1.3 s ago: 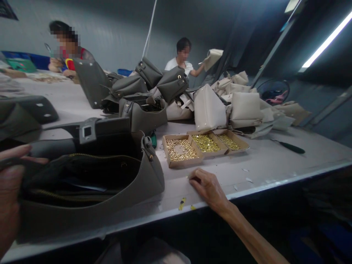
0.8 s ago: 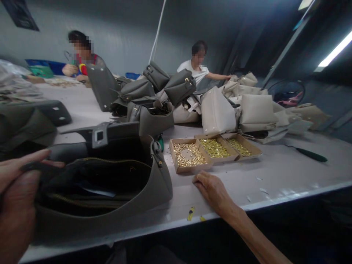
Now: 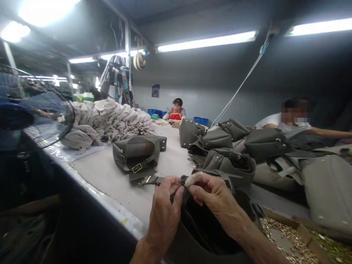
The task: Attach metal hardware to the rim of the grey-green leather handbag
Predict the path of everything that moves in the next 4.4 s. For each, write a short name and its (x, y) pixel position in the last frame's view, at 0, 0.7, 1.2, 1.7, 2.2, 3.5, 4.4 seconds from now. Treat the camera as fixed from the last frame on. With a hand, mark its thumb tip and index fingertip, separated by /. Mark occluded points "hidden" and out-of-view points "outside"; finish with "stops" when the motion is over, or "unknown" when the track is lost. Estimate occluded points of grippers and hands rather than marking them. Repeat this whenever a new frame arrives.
grey-green leather handbag: (212, 224) (213, 217) (219, 236) (219, 237) (221, 233) (204, 217) (206, 214)
small metal fastener: (186, 186) (181, 182) (181, 186) (182, 191) (183, 196) (165, 194) (163, 195)
left hand: (181, 186)/(181, 182) (179, 185)/(181, 181) (180, 191)/(183, 187) (161, 207)/(166, 198) (166, 200)/(164, 186) (162, 179)/(162, 189) (161, 184)/(159, 199)
right hand: (189, 187)/(188, 191) (184, 180)/(184, 184) (183, 186)/(183, 188) (180, 199)/(179, 200) (186, 192)/(183, 193) (169, 194)/(169, 196) (166, 193)/(168, 197)

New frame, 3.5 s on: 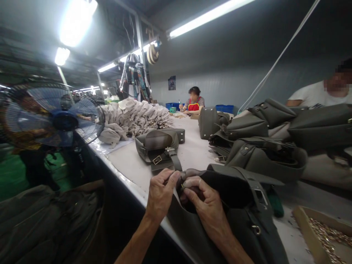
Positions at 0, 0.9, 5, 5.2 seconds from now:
grey-green leather handbag: (228, 216) (231, 214) (187, 227) (194, 226)
green-handled hand tool: (276, 203) hidden hidden (228, 200)
left hand: (178, 171)/(179, 181) (177, 176)/(177, 191) (191, 170)/(192, 174) (192, 171)/(195, 175)

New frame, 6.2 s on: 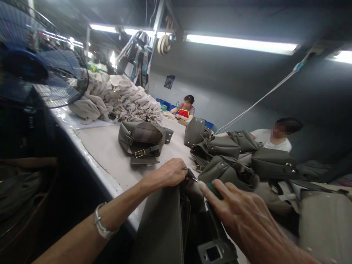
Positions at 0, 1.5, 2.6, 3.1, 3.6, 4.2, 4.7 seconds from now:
grey-green leather handbag: (179, 227) (177, 224) (178, 231) (180, 238) (183, 241) (177, 256) outside
green-handled hand tool: (212, 189) (209, 183) (201, 178) (199, 178) (201, 178) (202, 191) (195, 218)
left hand: (184, 172)/(180, 178) (183, 181)/(178, 182) (184, 183)/(180, 183) (184, 183)/(181, 182) (188, 187)/(188, 186) (184, 201)/(185, 201) (179, 202)/(183, 206)
right hand: (229, 205)/(205, 189) (210, 190)/(197, 181) (213, 178)/(204, 181) (204, 171)/(203, 173) (206, 171)/(199, 173) (206, 185)/(205, 188) (201, 216)/(203, 219)

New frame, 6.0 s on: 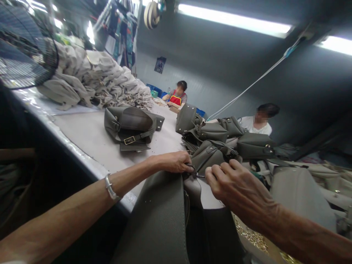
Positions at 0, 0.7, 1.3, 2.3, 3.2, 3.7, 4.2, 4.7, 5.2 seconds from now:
grey-green leather handbag: (176, 224) (181, 232) (174, 235) (154, 221) (165, 208) (173, 207) (174, 215) (179, 217) (180, 218)
green-handled hand tool: (206, 177) (206, 180) (207, 187) (191, 183) (198, 190) (195, 178) (195, 176) (194, 172) (194, 173)
left hand: (195, 171)/(183, 170) (193, 179)/(188, 180) (192, 185)/(184, 186) (183, 185)/(186, 185) (185, 164)/(174, 171) (177, 152)/(166, 163) (179, 151)/(166, 161) (181, 150)/(168, 159) (181, 149)/(169, 158)
right hand: (220, 178)/(213, 180) (208, 177)/(211, 178) (203, 188)/(206, 184) (187, 188)/(189, 185) (202, 189)/(198, 191) (192, 180)/(194, 179) (193, 180)/(194, 176) (196, 175)/(196, 171) (196, 176)/(197, 174)

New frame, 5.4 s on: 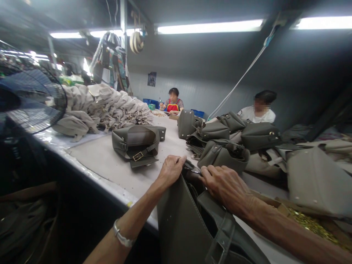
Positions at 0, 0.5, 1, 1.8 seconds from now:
grey-green leather handbag: (198, 224) (203, 233) (194, 204) (171, 195)
green-handled hand tool: (202, 175) (197, 172) (210, 163) (233, 192)
left hand: (186, 156)/(177, 166) (187, 157)/(181, 168) (171, 148)/(174, 154) (173, 156)/(178, 174)
right hand: (203, 177)/(206, 177) (204, 174)/(201, 177) (206, 164)/(208, 167) (183, 159)/(175, 152)

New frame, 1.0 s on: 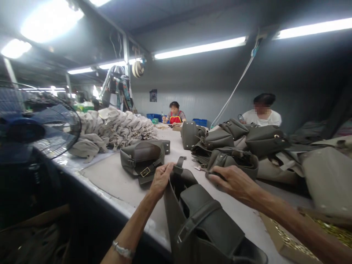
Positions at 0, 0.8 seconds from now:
grey-green leather handbag: (203, 220) (179, 212)
green-handled hand tool: (215, 175) (241, 203)
left hand: (175, 162)/(179, 168) (177, 171)/(184, 189)
right hand: (211, 176)/(213, 179) (187, 172)/(180, 167)

